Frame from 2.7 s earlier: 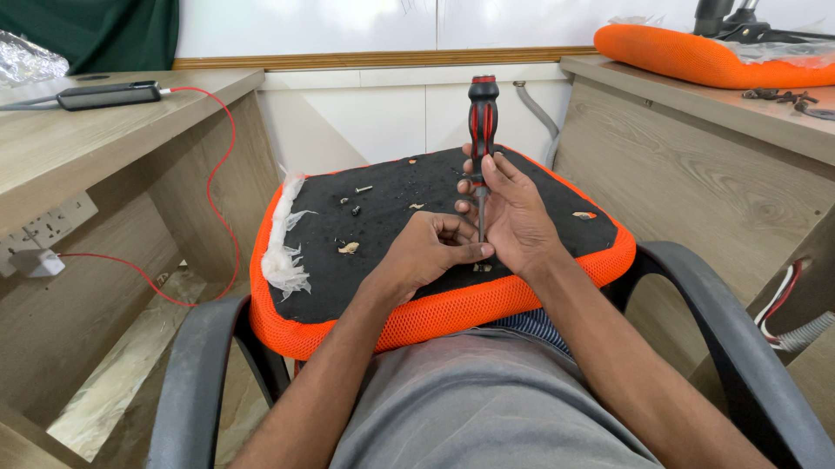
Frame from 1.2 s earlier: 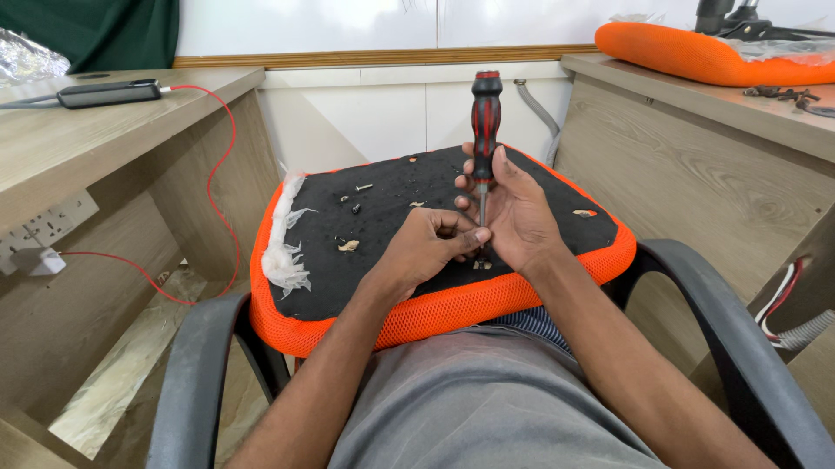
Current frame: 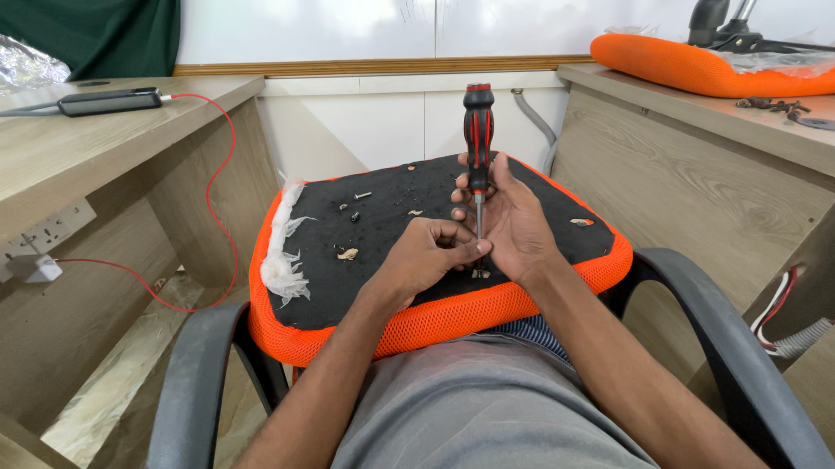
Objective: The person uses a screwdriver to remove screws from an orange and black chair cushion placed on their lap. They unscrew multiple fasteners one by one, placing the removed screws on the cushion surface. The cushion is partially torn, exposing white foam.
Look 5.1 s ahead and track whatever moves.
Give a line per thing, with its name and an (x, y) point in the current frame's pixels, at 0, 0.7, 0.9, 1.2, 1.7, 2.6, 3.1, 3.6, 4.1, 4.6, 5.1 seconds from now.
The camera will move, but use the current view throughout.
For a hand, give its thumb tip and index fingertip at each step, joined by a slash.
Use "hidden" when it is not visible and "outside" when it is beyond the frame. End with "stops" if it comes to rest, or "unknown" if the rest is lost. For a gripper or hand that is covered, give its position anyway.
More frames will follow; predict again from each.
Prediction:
right hand: (499, 158)/(464, 160) (489, 163)/(465, 159) (498, 161)/(466, 158) (500, 158)/(466, 160) (496, 163)/(470, 163) (502, 159)/(474, 166) (496, 162)/(471, 163) (497, 161)/(471, 161) (503, 159)/(469, 159) (508, 158)/(480, 166) (494, 161)/(467, 158)

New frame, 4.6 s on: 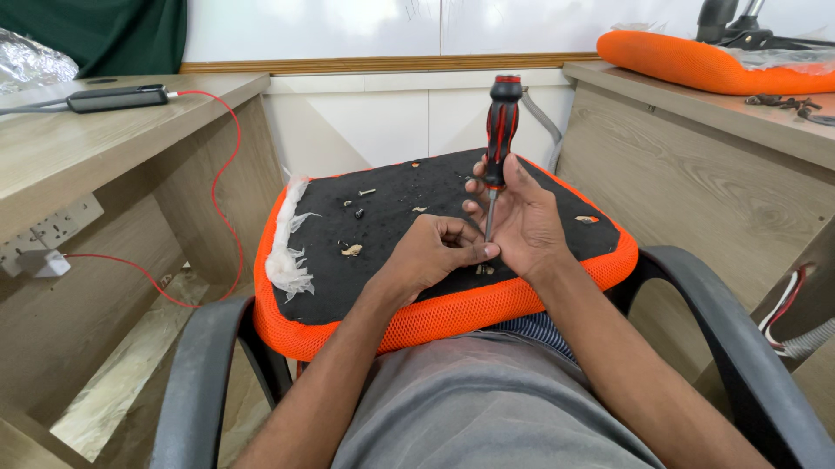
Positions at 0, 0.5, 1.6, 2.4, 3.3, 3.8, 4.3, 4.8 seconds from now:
left hand: (495, 254)/(487, 253) (495, 251)/(487, 254) (495, 252)/(485, 255) (492, 236)/(482, 256) (494, 266)/(486, 256) (491, 258)/(484, 255) (491, 247)/(487, 252) (492, 247)/(485, 253)
right hand: (514, 154)/(486, 163) (501, 157)/(473, 154) (496, 159)/(471, 159) (504, 155)/(468, 155) stops

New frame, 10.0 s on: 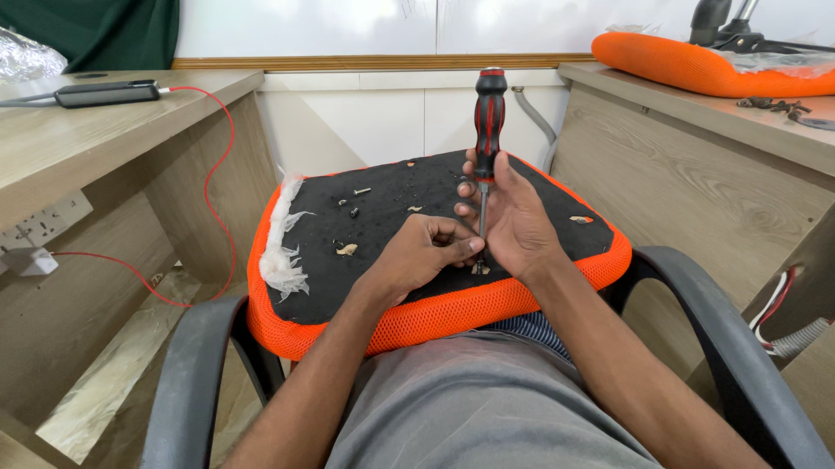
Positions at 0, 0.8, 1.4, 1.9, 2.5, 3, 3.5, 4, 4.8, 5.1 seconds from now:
left hand: (483, 244)/(481, 250) (483, 246)/(480, 252) (484, 247)/(481, 251) (485, 270)/(480, 251) (487, 253)/(481, 252) (482, 270)/(479, 250) stops

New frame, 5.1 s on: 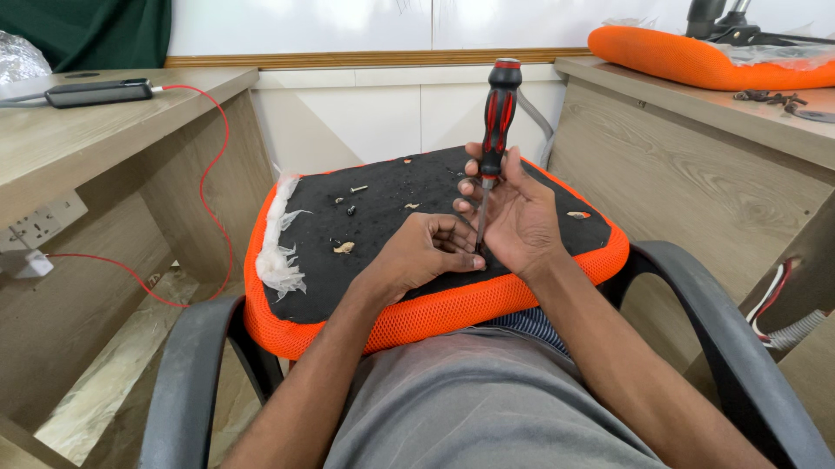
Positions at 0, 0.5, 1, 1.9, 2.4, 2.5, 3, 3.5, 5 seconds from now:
left hand: (482, 267)/(477, 250) (480, 266)/(477, 250) (481, 268)/(477, 251) (483, 266)/(477, 250) (484, 264)/(477, 251) (484, 265)/(477, 251) (483, 253)/(478, 247) (486, 242)/(482, 245) (483, 230)/(491, 226)
right hand: (514, 150)/(471, 149) (512, 152)/(480, 153) (511, 151)/(479, 151) (505, 152)/(476, 150) (511, 152)/(476, 148) (513, 151)/(476, 148) (515, 149)/(476, 147) (510, 150)/(472, 149) (481, 149)/(476, 148)

